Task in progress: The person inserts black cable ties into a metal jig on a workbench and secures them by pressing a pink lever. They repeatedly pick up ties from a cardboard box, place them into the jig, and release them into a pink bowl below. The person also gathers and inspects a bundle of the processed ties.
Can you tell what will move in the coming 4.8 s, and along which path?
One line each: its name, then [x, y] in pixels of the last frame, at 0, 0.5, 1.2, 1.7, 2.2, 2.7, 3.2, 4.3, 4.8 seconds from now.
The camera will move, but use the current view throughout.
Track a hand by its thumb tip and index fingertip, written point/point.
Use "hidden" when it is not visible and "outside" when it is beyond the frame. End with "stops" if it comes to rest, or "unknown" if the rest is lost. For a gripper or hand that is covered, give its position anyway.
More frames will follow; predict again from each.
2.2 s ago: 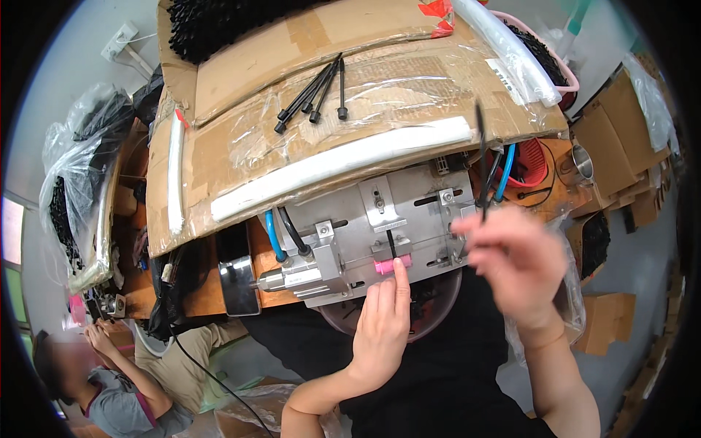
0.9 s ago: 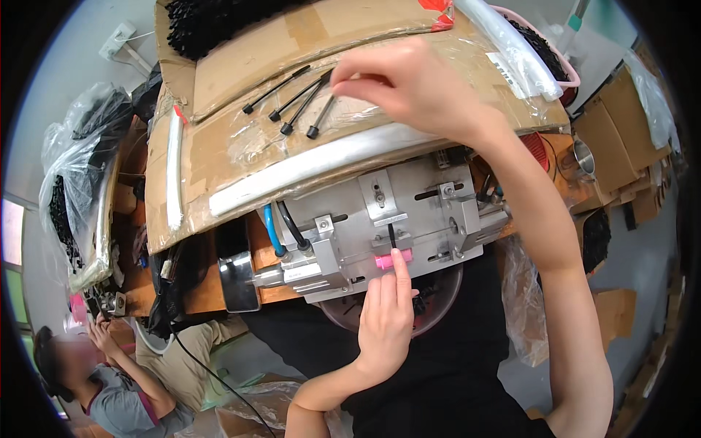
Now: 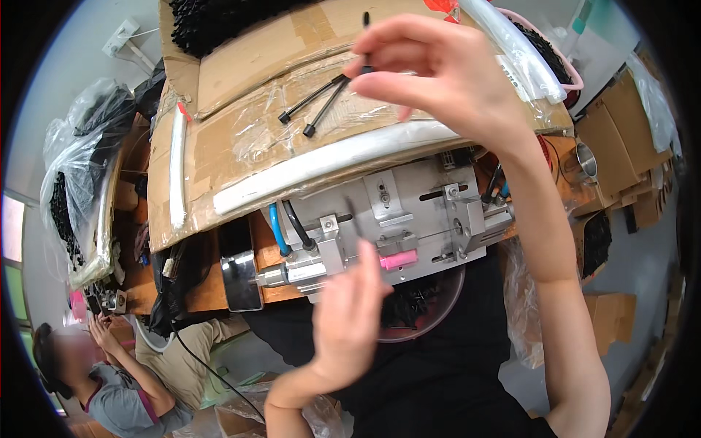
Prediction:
black cable tie: [354, 219] [400, 242] hidden hidden hidden hidden hidden hidden hidden
black cable tie: [312, 96] [312, 96] [312, 96] [287, 115] [391, 241] [400, 247] hidden hidden hidden
black cable tie: [366, 44] [497, 177] [407, 253] hidden hidden hidden hidden hidden hidden
black cable tie: [326, 105] [326, 105] [326, 105] [326, 105] [349, 84] [435, 243] [399, 251] hidden hidden
bundle of black cable ties: hidden hidden hidden hidden hidden hidden hidden [418, 305] [429, 330]
left hand: [371, 284]/[363, 239] [396, 302]/[402, 258] [317, 182]/[332, 147] [279, 165]/[283, 145] [413, 295]/[398, 257] [409, 299]/[394, 257] [368, 322]/[353, 282] [323, 304]/[319, 303] [377, 304]/[381, 295]
right hand: [366, 68]/[356, 50] [481, 251]/[488, 229] [414, 298]/[414, 260] [406, 226]/[384, 187] [344, 113]/[347, 83] [432, 291]/[435, 256] [410, 299]/[411, 260] [411, 314]/[413, 303] [424, 308]/[414, 318]

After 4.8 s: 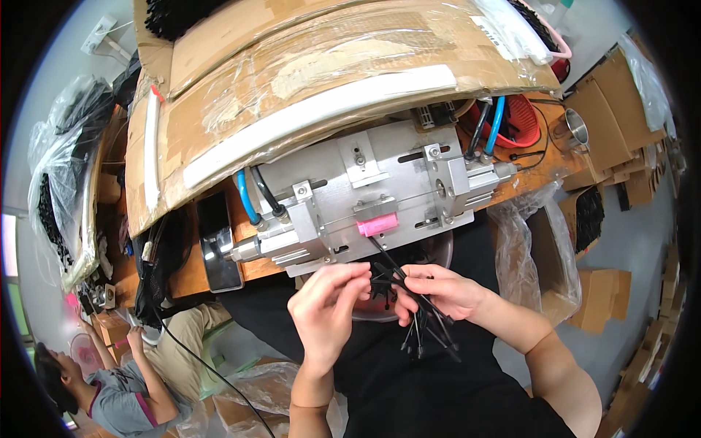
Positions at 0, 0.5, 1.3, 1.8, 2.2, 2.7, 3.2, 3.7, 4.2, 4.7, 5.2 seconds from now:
bundle of black cable ties: [416, 303] [424, 300] [411, 315] [408, 307] [418, 315] [421, 318] [425, 318] [425, 318] [430, 308] [410, 278] [416, 320]
left hand: [359, 277]/[362, 266] [391, 397]/[397, 344] [365, 279]/[380, 252] [369, 280]/[369, 269] [364, 288]/[367, 253] [367, 286]/[360, 240] [365, 282]/[361, 239] [363, 290]/[353, 236] [345, 273]/[332, 231] [380, 347]/[365, 278] [375, 270]/[372, 267]
right hand: [410, 280]/[401, 290] [411, 282]/[409, 279] [391, 346]/[382, 332] [394, 348]/[366, 305] [410, 372]/[371, 318] [419, 372]/[373, 319] [425, 376]/[373, 317] [429, 381]/[367, 307] [423, 359]/[377, 299] [380, 306]/[377, 297] [402, 368]/[396, 351]

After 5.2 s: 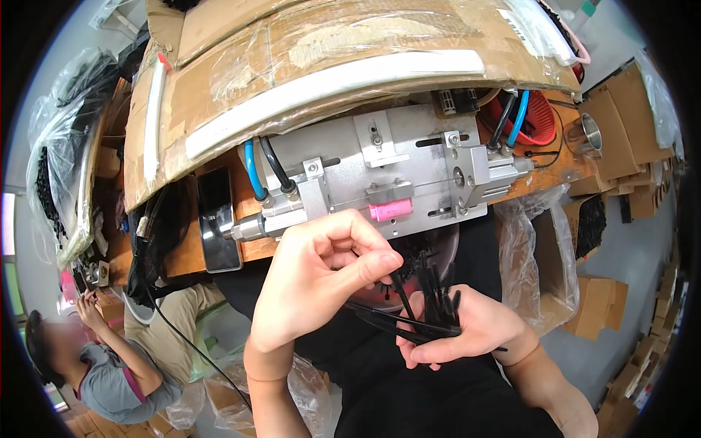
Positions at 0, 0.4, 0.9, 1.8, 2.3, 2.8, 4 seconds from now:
bundle of black cable ties: [429, 312] [433, 316] [436, 319] [440, 298] [448, 306] [447, 310] [453, 316]
left hand: [390, 256]/[386, 253] [385, 258]/[386, 252] [384, 261]/[390, 247] [408, 274]/[404, 240] [402, 262]/[406, 242] [398, 261]/[402, 243] [400, 301]/[415, 257]
right hand: [410, 363]/[404, 345] [414, 368]/[396, 343] [416, 375]/[394, 346] [428, 341]/[397, 301] [437, 360]/[392, 301] [432, 366]/[393, 298] [429, 359]/[412, 320]

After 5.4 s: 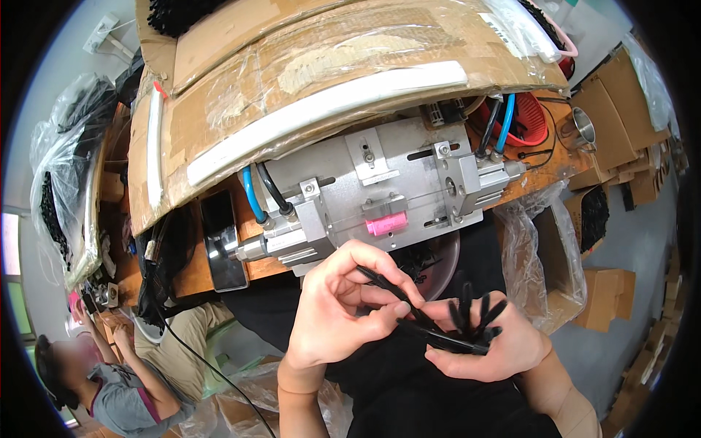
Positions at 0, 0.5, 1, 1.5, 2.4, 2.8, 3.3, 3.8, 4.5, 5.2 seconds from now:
bundle of black cable ties: [451, 328] [466, 326] [469, 320] [448, 326] [419, 287] [429, 295] [432, 301] [444, 309] [435, 308] [443, 309]
left hand: [404, 307]/[396, 274] [400, 297]/[413, 276] [407, 284]/[411, 278] [381, 298]/[392, 290] [409, 262]/[407, 228] [397, 258]/[393, 239] [387, 257]/[383, 250] [388, 266]/[394, 260] [416, 274]/[408, 249] [405, 271]/[414, 254]
right hand: [425, 363]/[412, 311] [464, 375]/[420, 329] [469, 374]/[418, 328] [437, 374]/[401, 309] [404, 320]/[392, 319] [418, 338]/[388, 327] [425, 356]/[387, 334] [426, 365]/[397, 335] [427, 346]/[379, 320] [438, 355]/[381, 318]

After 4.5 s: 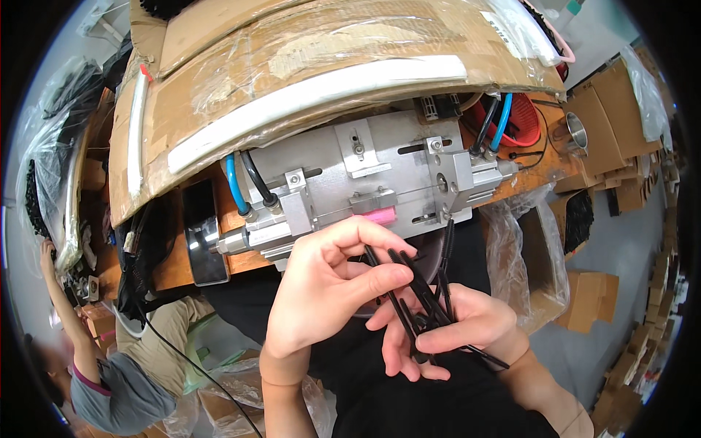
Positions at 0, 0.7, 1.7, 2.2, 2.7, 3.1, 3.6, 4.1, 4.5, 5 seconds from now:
bundle of black cable ties: [425, 307] [433, 308] [418, 300] [416, 302] [414, 309] [428, 277] [561, 190] [507, 235] [414, 292] [410, 295]
left hand: [406, 272]/[397, 245] [394, 268]/[404, 251] [404, 267]/[404, 245] [402, 278]/[406, 236] [394, 276]/[369, 193] [368, 259]/[345, 183] [407, 241]/[389, 166] [410, 240]/[415, 197] [395, 267]/[404, 220] [398, 270]/[396, 215]
right hand: [417, 346]/[366, 319] [429, 355]/[368, 316] [410, 353]/[380, 333] [401, 351]/[368, 309] [428, 280]/[369, 285] [404, 284]/[397, 286] [548, 193]/[552, 194] [486, 263]/[475, 261] [397, 321]/[381, 321] [411, 339]/[364, 314]

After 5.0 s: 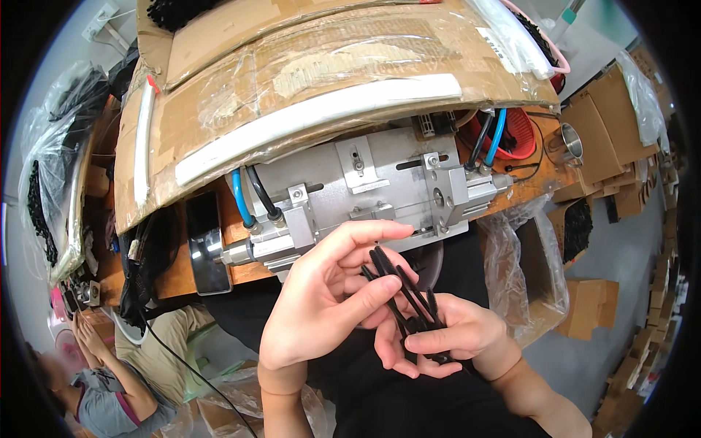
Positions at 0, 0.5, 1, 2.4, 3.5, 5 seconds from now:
black cable tie: hidden hidden hidden [406, 325] [417, 308] [437, 314]
left hand: [396, 281]/[395, 228] [407, 275]/[398, 210] [430, 302]/[397, 186] [382, 287]/[370, 281] [428, 327]/[416, 286] [430, 332]/[438, 312]
right hand: [409, 347]/[364, 323] [423, 345]/[363, 321] [405, 337]/[371, 314] [422, 327]/[408, 350] [432, 321]/[414, 344] [434, 343]/[423, 342]

